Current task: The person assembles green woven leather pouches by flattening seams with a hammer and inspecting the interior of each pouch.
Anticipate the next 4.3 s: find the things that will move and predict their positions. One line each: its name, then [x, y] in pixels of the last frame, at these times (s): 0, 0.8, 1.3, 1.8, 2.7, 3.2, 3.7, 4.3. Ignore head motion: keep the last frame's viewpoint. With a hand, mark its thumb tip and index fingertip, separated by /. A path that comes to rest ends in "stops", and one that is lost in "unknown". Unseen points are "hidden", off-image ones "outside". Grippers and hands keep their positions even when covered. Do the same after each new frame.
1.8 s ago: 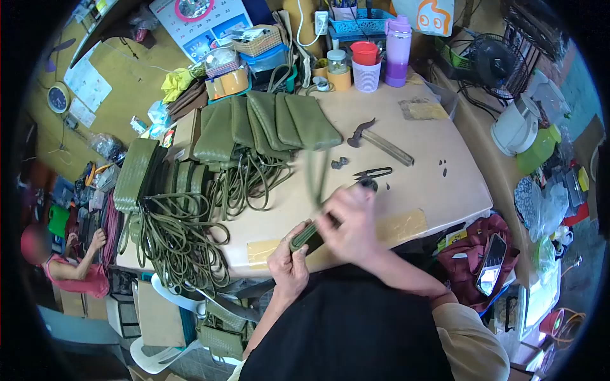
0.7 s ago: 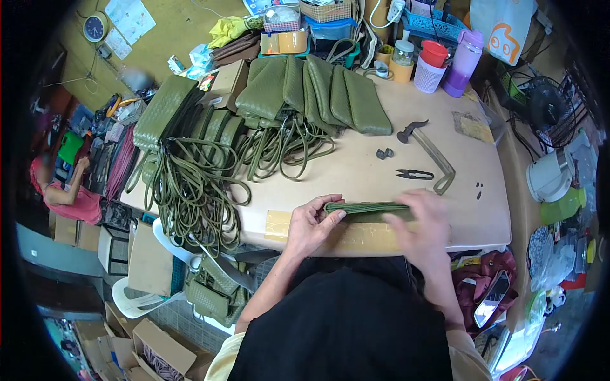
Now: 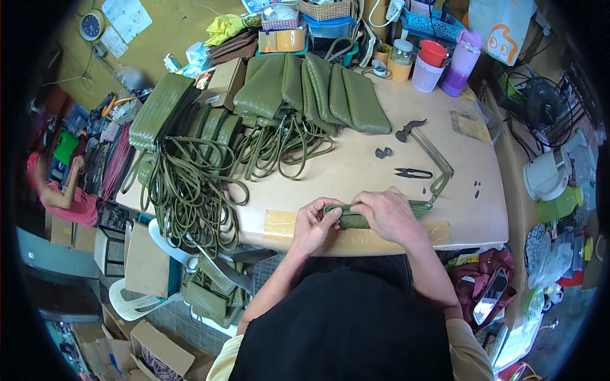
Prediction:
right hand: [360, 208]/[360, 209] [410, 170]/[411, 160] [378, 164]/[375, 149] [341, 210]/[347, 204] [383, 223]/[392, 223] [411, 231]/[411, 221] [420, 235]/[416, 221] [406, 217]/[411, 222]

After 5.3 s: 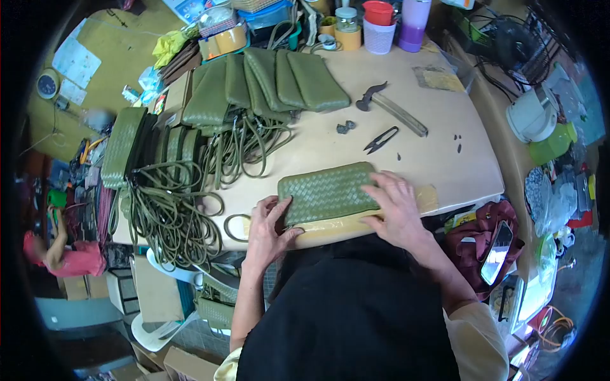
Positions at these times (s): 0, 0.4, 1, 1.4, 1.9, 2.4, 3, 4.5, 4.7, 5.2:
green woven leather pouch with wrist strap: [329, 193] [341, 184] [342, 183] [345, 184] stops
bunch of small dark gray lumps: [345, 127] [345, 127] [345, 127] [345, 127] [345, 128] [314, 183] [324, 190] [378, 191] [369, 192] [392, 199]
left hand: [299, 230]/[290, 199] [306, 205]/[303, 195] [309, 204]/[307, 203] [312, 207]/[314, 195] [313, 202]/[312, 201] [315, 205]/[311, 203] [316, 207]/[310, 207] [321, 199]/[314, 203] stops
right hand: [367, 209]/[368, 188] [367, 194]/[369, 192] [332, 194]/[336, 193] [335, 195]/[341, 192] [347, 142]/[348, 135] [314, 193]/[309, 185] [323, 194]/[322, 189] [377, 196]/[378, 186] [367, 199]/[369, 189] [390, 206]/[391, 197]

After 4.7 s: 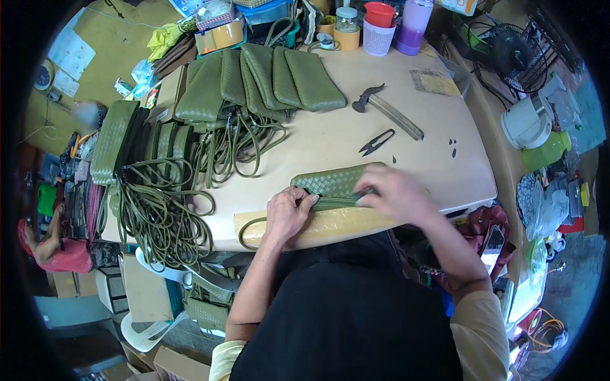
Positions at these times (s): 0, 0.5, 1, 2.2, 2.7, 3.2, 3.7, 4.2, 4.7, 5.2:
green woven leather pouch with wrist strap: [339, 188] [343, 187] [345, 188] [325, 201] [327, 188] [329, 190] [330, 183] stops
bunch of small dark gray lumps: [364, 194] [389, 202] hidden [380, 193] [375, 190] [325, 185] [290, 192] [325, 176] [287, 196] [293, 197]
left hand: [316, 199]/[306, 203] [315, 199]/[304, 204] [313, 198]/[303, 203] [296, 240]/[291, 205] [293, 210]/[288, 199] [299, 222]/[297, 203] [296, 203]/[295, 201] [293, 204]/[296, 198] [292, 208]/[295, 201] [289, 206]/[296, 196]
right hand: [363, 202]/[365, 191] [386, 209]/[386, 200] [405, 195]/[405, 188] [376, 206]/[371, 187] [372, 201]/[369, 181] [325, 193]/[327, 178] [294, 199]/[290, 191] [328, 179]/[327, 172] [293, 202]/[292, 193] [298, 203]/[301, 193]

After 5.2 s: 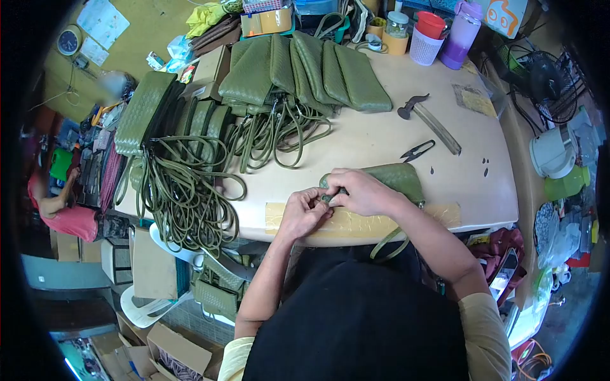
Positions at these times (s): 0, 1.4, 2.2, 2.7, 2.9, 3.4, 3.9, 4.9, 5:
green woven leather pouch with wrist strap: [374, 187] [372, 188] [375, 188] [374, 192] [372, 192] [372, 194] [373, 206] [383, 201] [382, 202]
bunch of small dark gray lumps: [335, 193] [410, 189] [434, 185] [400, 129] [396, 126] [385, 121] stops
left hand: [326, 202]/[334, 193] [344, 204]/[340, 204] [343, 199]/[336, 200] [349, 239]/[350, 225] [356, 224]/[359, 197] [375, 209]/[374, 176] [311, 220]/[306, 200] [362, 225]/[358, 203] [363, 233]/[363, 206]
right hand: [338, 201]/[342, 191] [412, 195]/[416, 186] [434, 191]/[438, 184] [407, 133]/[399, 120] [390, 126]/[381, 107] [373, 192]/[386, 154] [394, 236]/[406, 195] [434, 148]/[444, 137] [438, 137]/[447, 124]

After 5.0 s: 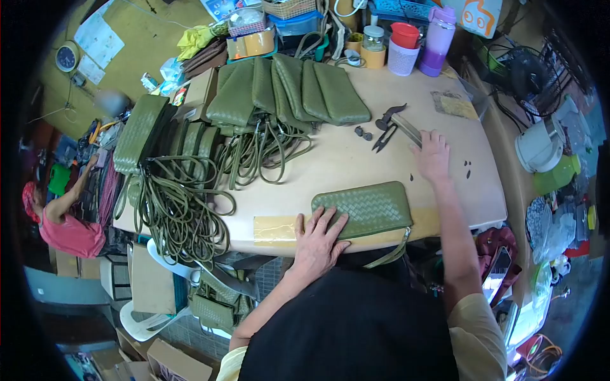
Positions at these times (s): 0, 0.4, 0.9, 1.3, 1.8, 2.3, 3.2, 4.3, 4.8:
green woven leather pouch with wrist strap: [362, 211] [357, 211] [358, 212] [359, 213] [349, 208] [349, 209] [122, 153] [128, 131] [126, 132]
hammer with wooden handle: [407, 130] [381, 157] [348, 180] [347, 185] [420, 180] [397, 173] [345, 162] stops
left hand: [345, 241]/[343, 216] [337, 239]/[338, 228] [337, 237]/[337, 225] [336, 237]/[336, 227] [361, 251]/[376, 228] [310, 221]/[295, 204] [151, 205]/[135, 187] [152, 158]/[124, 135] [217, 203]/[207, 200]
right hand: [417, 145]/[425, 131] [392, 173]/[382, 166] [359, 192]/[338, 167] [356, 200]/[337, 175] [422, 201]/[428, 171] [406, 190]/[401, 163] [354, 184]/[350, 180] [357, 207]/[357, 205] [362, 203]/[361, 201]

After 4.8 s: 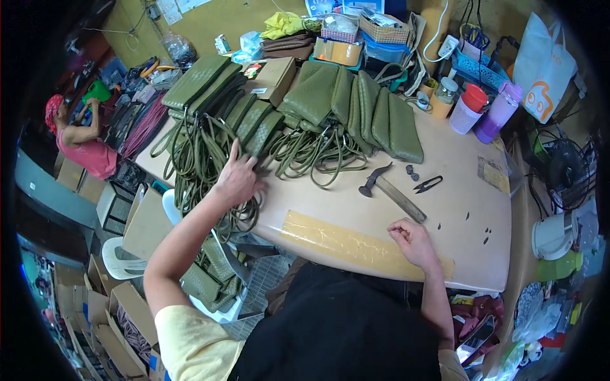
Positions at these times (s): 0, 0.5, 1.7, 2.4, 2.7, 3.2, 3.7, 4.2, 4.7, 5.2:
green woven leather pouch with wrist strap: [404, 130] [404, 130] [404, 130] [362, 178] [364, 228] [364, 222] [350, 219] [364, 236] [375, 229] [368, 217]
hammer with wooden handle: [394, 193] [389, 196] [377, 217] [385, 193] [389, 182] [397, 187] stops
black thread snips: [428, 185] [428, 185] [400, 208] [404, 192] [405, 185] [421, 219] [420, 235] [425, 268] [432, 248] [421, 204]
left hand: [260, 184]/[250, 177] [307, 140]/[299, 135] [394, 159]/[410, 149] [314, 162]/[323, 148] [324, 223]/[329, 207] [332, 212]/[333, 182] [363, 237]/[365, 231] [376, 262]/[386, 251] [398, 245]/[409, 212] [395, 215]/[395, 181]
right hand: [393, 234]/[392, 231] [400, 218]/[405, 208] [414, 199]/[409, 190] [376, 219]/[376, 198] [398, 192]/[400, 169] [409, 227]/[408, 224] [408, 241]/[413, 229] [413, 274]/[426, 268] [412, 246]/[421, 227] [405, 199]/[398, 194]

